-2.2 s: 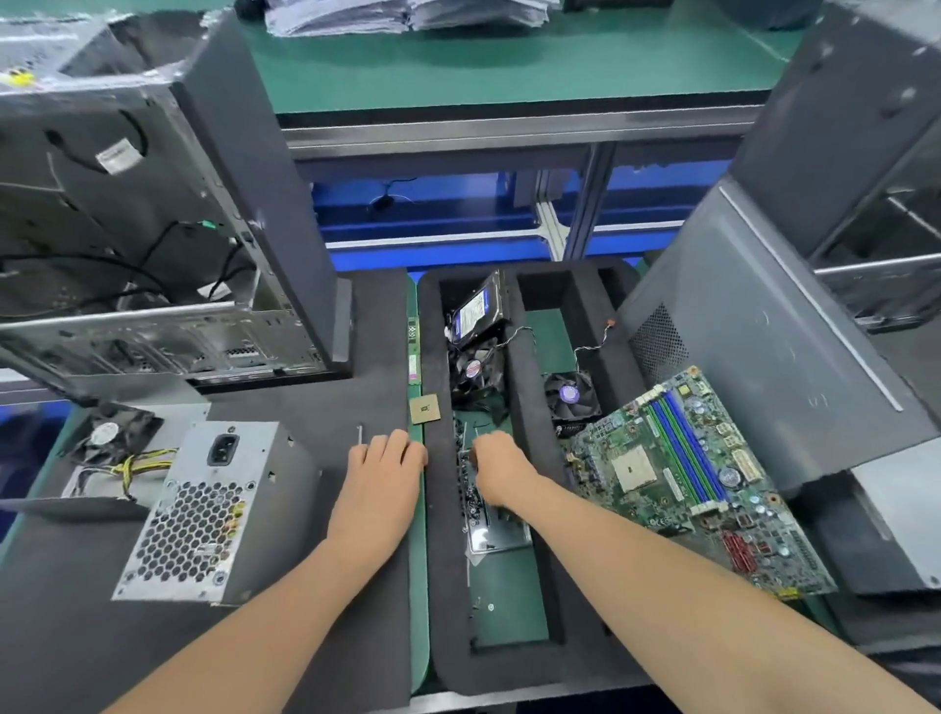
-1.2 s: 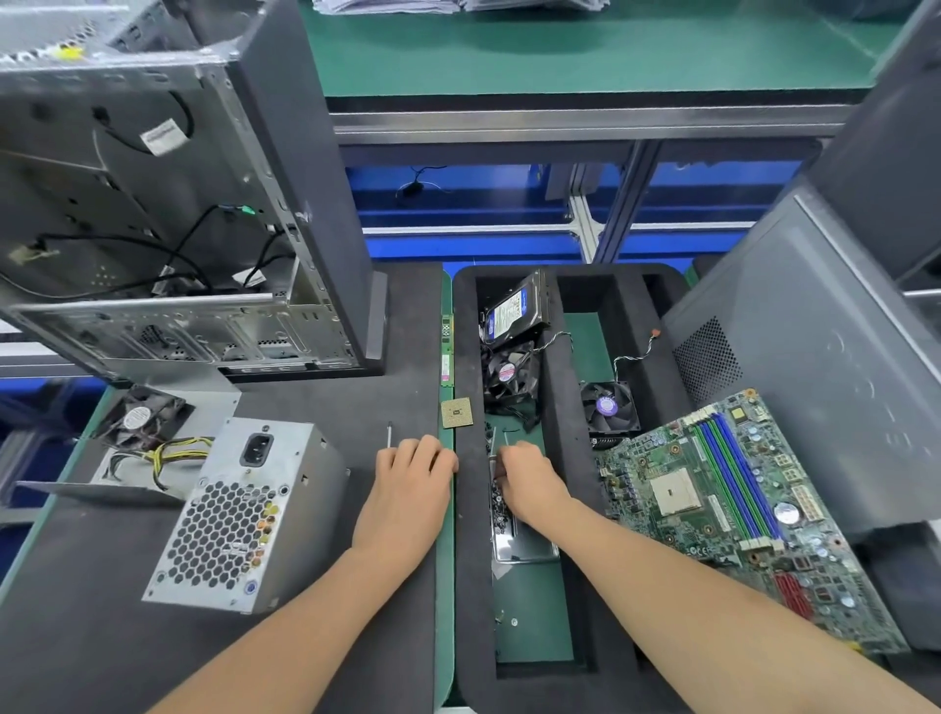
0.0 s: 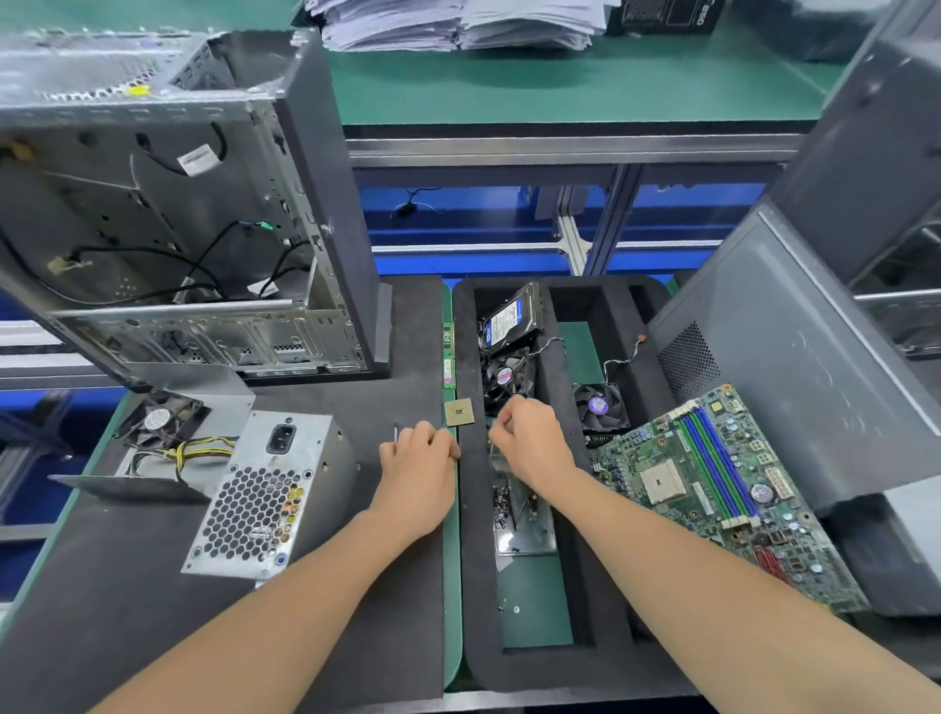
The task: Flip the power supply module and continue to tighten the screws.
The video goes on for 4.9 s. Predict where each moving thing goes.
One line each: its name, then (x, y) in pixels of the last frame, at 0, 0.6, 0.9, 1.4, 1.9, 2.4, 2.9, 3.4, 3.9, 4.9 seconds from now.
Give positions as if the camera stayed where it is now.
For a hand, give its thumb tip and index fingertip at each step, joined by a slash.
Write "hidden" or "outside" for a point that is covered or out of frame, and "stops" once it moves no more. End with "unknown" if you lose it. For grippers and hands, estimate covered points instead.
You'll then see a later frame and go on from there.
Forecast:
silver power supply unit with cables: (271, 495) (272, 509) (272, 518) (267, 518) (273, 514) (272, 511) (277, 508) (271, 508) (271, 510) (260, 514)
yellow and black screwdriver: (396, 434) (396, 434) (396, 434) (396, 434) (396, 434) (396, 434) (411, 485) (369, 352) (310, 364) (272, 366)
left hand: (447, 452)/(456, 449) (278, 400)/(273, 407) (274, 447)/(297, 451) (272, 464)/(281, 455) (277, 465)/(291, 445) (276, 456)/(292, 447) (280, 454)/(290, 446) (281, 456)/(279, 446) (275, 455)/(299, 444) (274, 460)/(263, 450)
right hand: (501, 422)/(504, 428) (304, 420)/(305, 420) (274, 454)/(276, 449) (272, 444)/(284, 445) (262, 448)/(273, 446) (271, 451)/(279, 438) (367, 522)/(410, 494) (337, 376)/(351, 363) (235, 369)/(265, 379) (180, 400)/(222, 386)

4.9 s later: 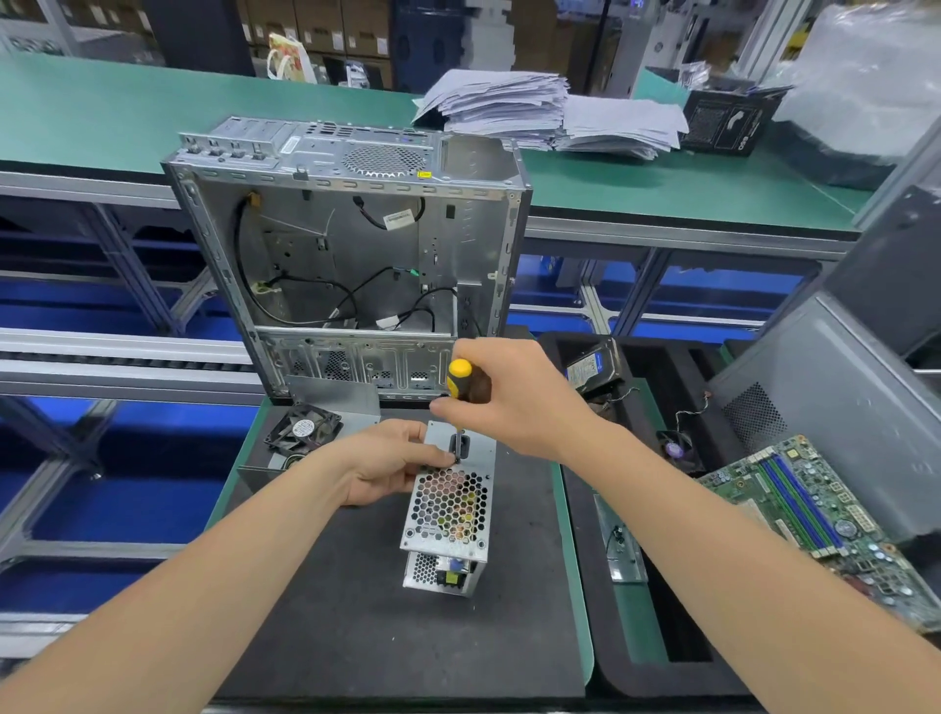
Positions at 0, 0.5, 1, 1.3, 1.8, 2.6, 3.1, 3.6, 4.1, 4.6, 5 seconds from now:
yellow and black screwdriver: (462, 386) (467, 397) (461, 415) (460, 410) (461, 409) (455, 412) (466, 414) (458, 400) (470, 420) (461, 400) (467, 390)
right hand: (438, 401)/(473, 393) (451, 390)/(452, 385) (428, 391)/(453, 385) (460, 405)/(438, 408) (459, 410)/(450, 400) (459, 421)/(442, 411) (463, 418)/(451, 414) (435, 410)/(454, 396) (443, 387)/(467, 380) (432, 395)/(446, 390) (446, 381)/(457, 375)

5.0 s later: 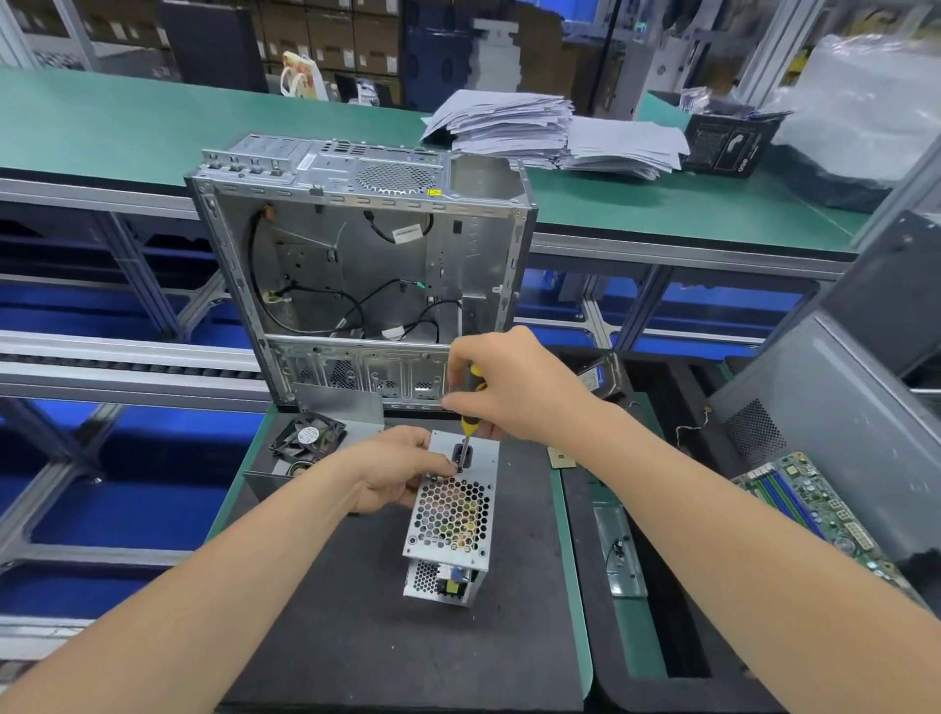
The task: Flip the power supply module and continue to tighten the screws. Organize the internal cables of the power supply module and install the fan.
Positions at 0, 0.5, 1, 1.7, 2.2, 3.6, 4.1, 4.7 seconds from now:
silver power supply unit with cables: (451, 518) (484, 523) (482, 532) (451, 535) (443, 537) stops
yellow and black screwdriver: (472, 400) (564, 349) (561, 413) (530, 444) (532, 444) (524, 520) (505, 470) (505, 470)
left hand: (457, 471)/(460, 462) (506, 494)/(509, 463) (487, 589)/(538, 559) (448, 469)/(450, 475) (474, 472)/(461, 473) (493, 469)/(492, 449) (339, 425)/(294, 415) (325, 435)/(279, 416)
right hand: (451, 391)/(462, 386) (540, 359)/(560, 351) (544, 415)/(553, 416) (519, 488)/(515, 471) (508, 459)/(515, 467) (505, 488)/(522, 488) (498, 411)/(492, 406) (395, 432)/(382, 433)

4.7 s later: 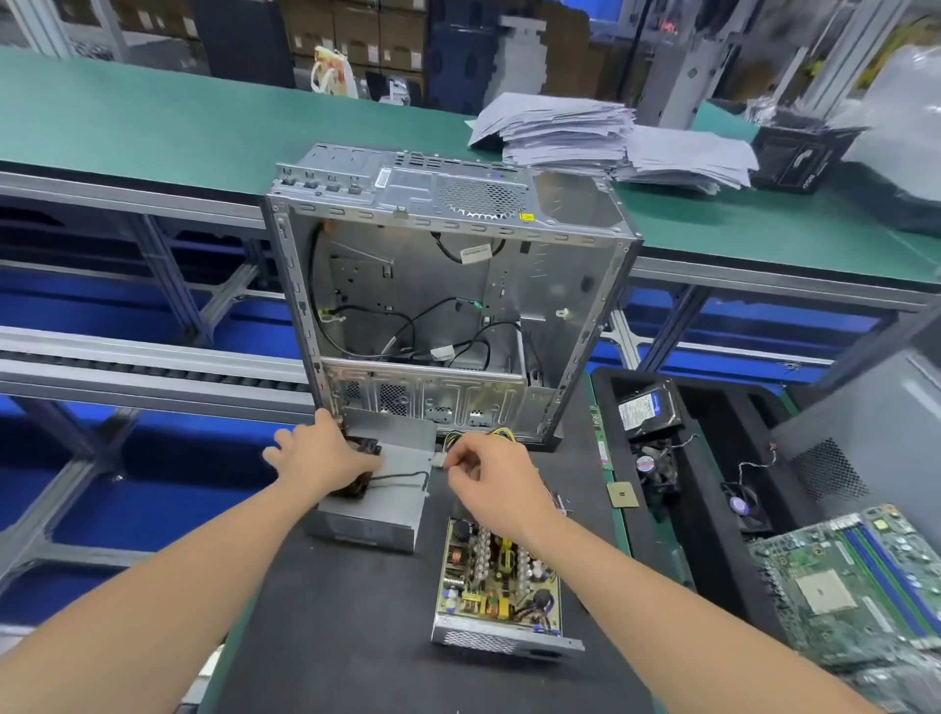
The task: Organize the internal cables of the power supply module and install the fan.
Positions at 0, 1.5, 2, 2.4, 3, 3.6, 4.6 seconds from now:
black cooling fan with white label: (359, 467) (487, 593) (503, 615) (497, 617) stops
left hand: (377, 463)/(327, 441) (484, 586)/(509, 558) (498, 602)/(504, 594) (488, 605)/(491, 602) (494, 643)/(471, 609) (559, 605)/(553, 586) (555, 590)/(546, 591)
right hand: (461, 471)/(447, 472) (529, 584)/(537, 589) (535, 599)/(534, 599) (525, 610)/(526, 610) (548, 591)/(535, 597) (574, 606)/(568, 588) (569, 596)/(561, 564)

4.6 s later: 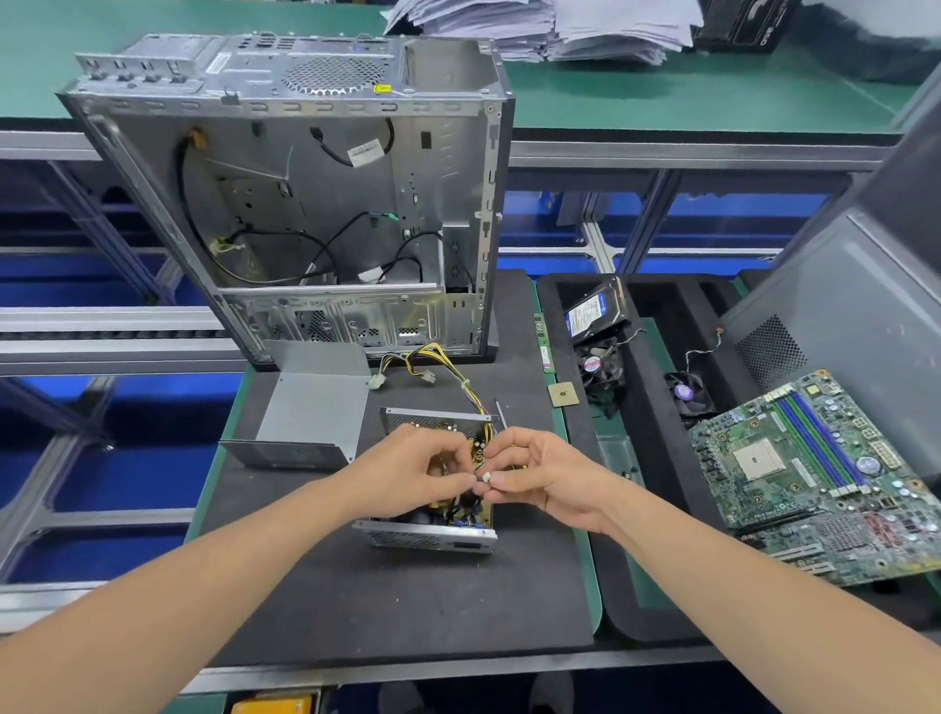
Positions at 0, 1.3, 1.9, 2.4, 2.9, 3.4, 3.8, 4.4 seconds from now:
left hand: (473, 481)/(464, 483) (468, 493)/(470, 488) (468, 489)/(464, 480) (482, 494)/(490, 487) (470, 483)/(476, 481) stops
right hand: (489, 485)/(483, 458) (489, 494)/(493, 470) (485, 496)/(489, 476) (488, 514)/(493, 478) (480, 520)/(495, 486) (483, 516)/(491, 491) (484, 525)/(491, 495) (479, 517)/(489, 504)

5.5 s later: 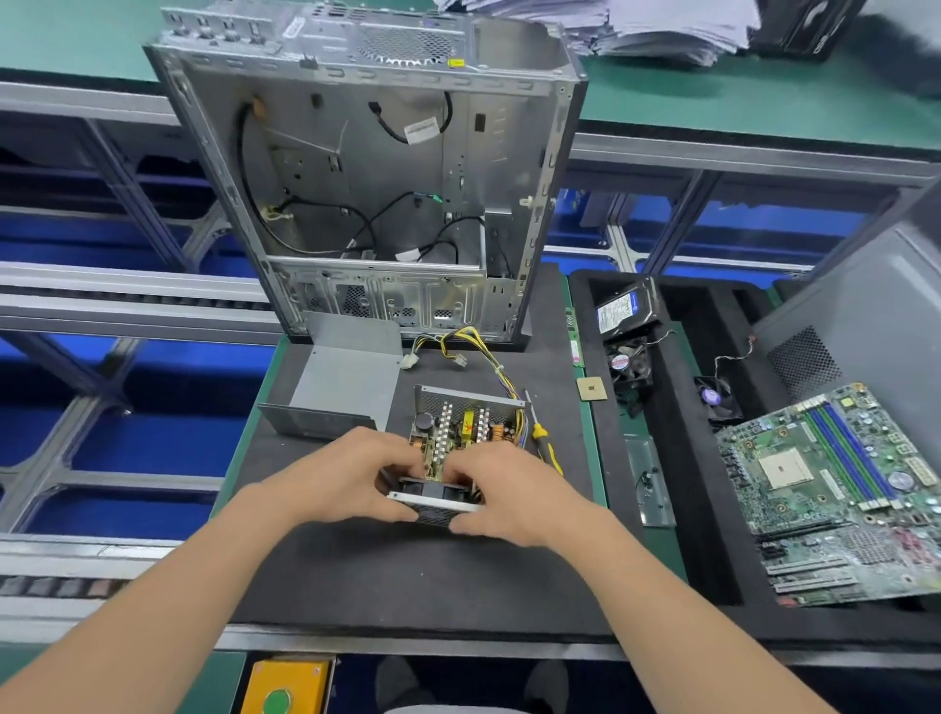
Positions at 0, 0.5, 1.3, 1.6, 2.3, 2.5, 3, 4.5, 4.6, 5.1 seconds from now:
silver power supply unit with cables: (463, 449) (479, 445) (477, 489) (477, 492) (482, 481) (474, 491) (474, 493) (471, 493) (473, 499) (470, 490)
black cooling fan with white label: (432, 490) (455, 447) (449, 496) (450, 502) (455, 521) (450, 523) (450, 523) (450, 523) (450, 523) (444, 514)
left hand: (418, 518)/(412, 489) (446, 410)/(448, 418) (444, 469)/(432, 466) (447, 474)/(434, 467) (438, 552)/(441, 506) (513, 441)/(500, 428) (509, 418)/(508, 417) (465, 421)/(466, 409) (459, 419)/(462, 417) (458, 405)/(472, 401)
right hand: (448, 525)/(452, 484) (468, 418)/(469, 403) (481, 418)/(504, 411) (515, 404)/(520, 402) (510, 382)/(521, 382) (511, 380)/(524, 382) (519, 417)/(523, 402) (484, 425)/(488, 411) (458, 477)/(484, 459) (492, 492)/(482, 475)

